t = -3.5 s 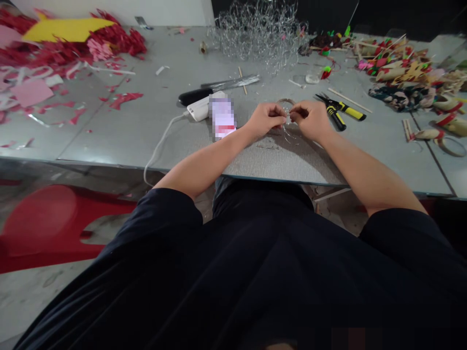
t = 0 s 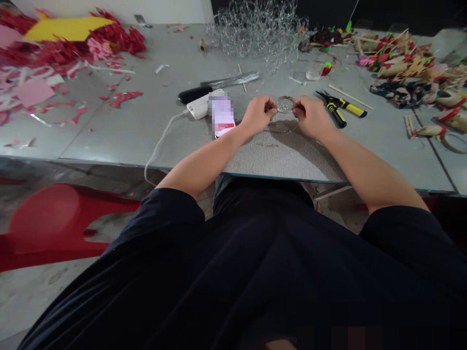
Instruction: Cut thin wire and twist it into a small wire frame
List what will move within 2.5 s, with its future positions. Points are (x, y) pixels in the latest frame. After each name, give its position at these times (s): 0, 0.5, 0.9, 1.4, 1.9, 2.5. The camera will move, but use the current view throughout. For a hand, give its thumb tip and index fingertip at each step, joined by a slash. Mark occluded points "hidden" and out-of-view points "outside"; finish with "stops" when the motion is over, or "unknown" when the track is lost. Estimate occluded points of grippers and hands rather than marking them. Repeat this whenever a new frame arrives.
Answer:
small twisted wire frame: (285, 120) (282, 123) (282, 123) (281, 124) (283, 124) (281, 129)
left hand: (275, 113)/(274, 112) (276, 110)/(276, 112) (271, 105)/(271, 107) (272, 104)/(270, 107) (274, 121)/(277, 113) (276, 120)/(279, 115)
right hand: (286, 110)/(290, 113) (281, 112)/(286, 114) (286, 110)/(294, 116) (283, 109)/(294, 112) (283, 113)/(293, 116) (281, 122)/(285, 120)

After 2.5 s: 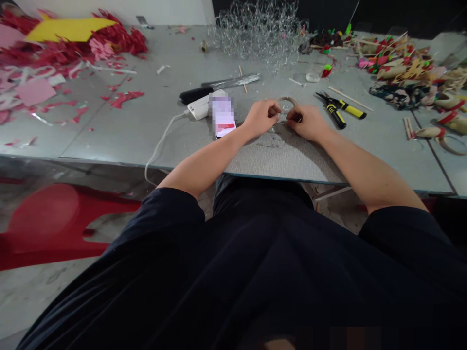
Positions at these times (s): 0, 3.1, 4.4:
yellow and black pliers: (336, 105) (331, 103) (298, 108)
left hand: (277, 121)/(279, 116) (267, 96)/(265, 95) (274, 113)/(279, 104)
right hand: (282, 123)/(285, 121) (326, 111)/(340, 110) (294, 119)/(295, 109)

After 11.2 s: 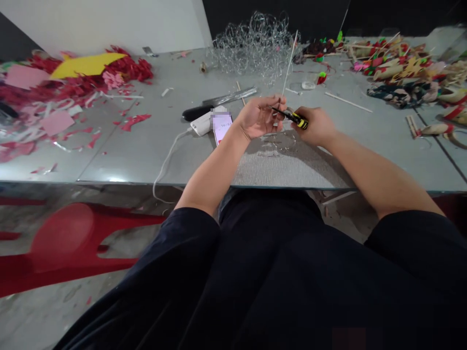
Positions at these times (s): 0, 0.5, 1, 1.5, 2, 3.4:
yellow and black pliers: (296, 119) (294, 119) (304, 116) (301, 114) (324, 91) (321, 95)
thin silver wire strand: (283, 92) (283, 91) (277, 94) (284, 119) (297, 110) (298, 108)
left hand: (283, 89)/(280, 103) (284, 97)/(276, 108) (277, 88)/(274, 100) (271, 80)/(275, 95) (291, 111)/(293, 114) (292, 128)/(294, 132)
right hand: (287, 128)/(292, 123) (288, 130)/(292, 125) (286, 126)/(297, 123) (278, 126)/(292, 122) (293, 105)/(306, 106) (291, 106)/(303, 104)

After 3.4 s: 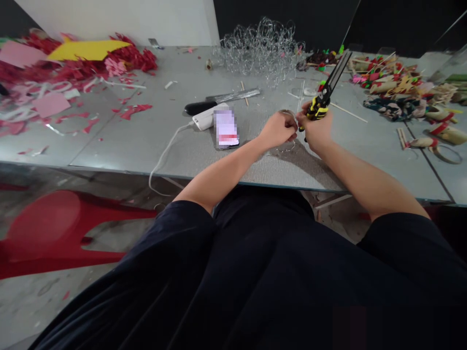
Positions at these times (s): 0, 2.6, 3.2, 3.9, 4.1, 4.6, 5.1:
yellow and black pliers: (321, 102) (309, 101) (298, 109) stops
thin silver wire strand: (298, 112) (274, 92) (278, 94) (278, 93) (277, 94) (279, 92) (275, 94)
left hand: (292, 131)/(294, 135) (266, 99)/(273, 101) (275, 96)/(277, 103) (273, 95)/(277, 98) (273, 96)/(278, 98) (273, 90)/(280, 96) (273, 92)/(277, 96)
right hand: (292, 109)/(303, 109) (305, 112)/(305, 97) (292, 114)/(293, 108) (293, 115)/(294, 109) (293, 115)/(294, 110) (293, 115)/(295, 109) (289, 113)/(294, 114)

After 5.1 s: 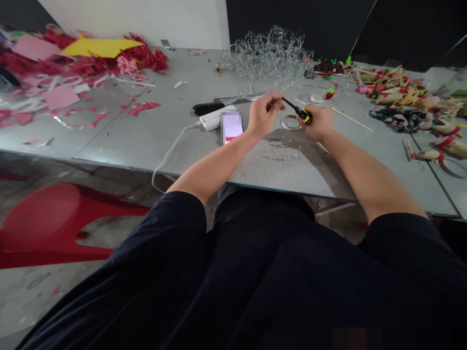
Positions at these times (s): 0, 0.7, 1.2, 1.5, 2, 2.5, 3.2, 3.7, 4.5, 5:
yellow and black pliers: (304, 115) (310, 145) (321, 140) (324, 138) (330, 120) (327, 119) (330, 115) (330, 115) (313, 125) (312, 126)
thin silver wire strand: (282, 99) (291, 121) (298, 119) (299, 124) (283, 117) (285, 121) (284, 117) (285, 118) (290, 102) (289, 102)
left hand: (281, 97)/(284, 101) (296, 114)/(289, 96) (309, 116)/(294, 122) (304, 125)/(291, 126) (277, 118)/(279, 120) (279, 122)/(282, 125) (280, 118)/(283, 122) (280, 120)/(284, 123) (288, 108)/(289, 115) (289, 108)/(287, 114)
right hand: (295, 118)/(300, 119) (312, 160)/(314, 163) (318, 156)/(321, 156) (320, 157)/(323, 156) (321, 129)/(326, 131) (318, 124)/(323, 127) (321, 121)/(327, 121) (319, 120)/(324, 123) (305, 132)/(309, 130) (304, 132)/(308, 132)

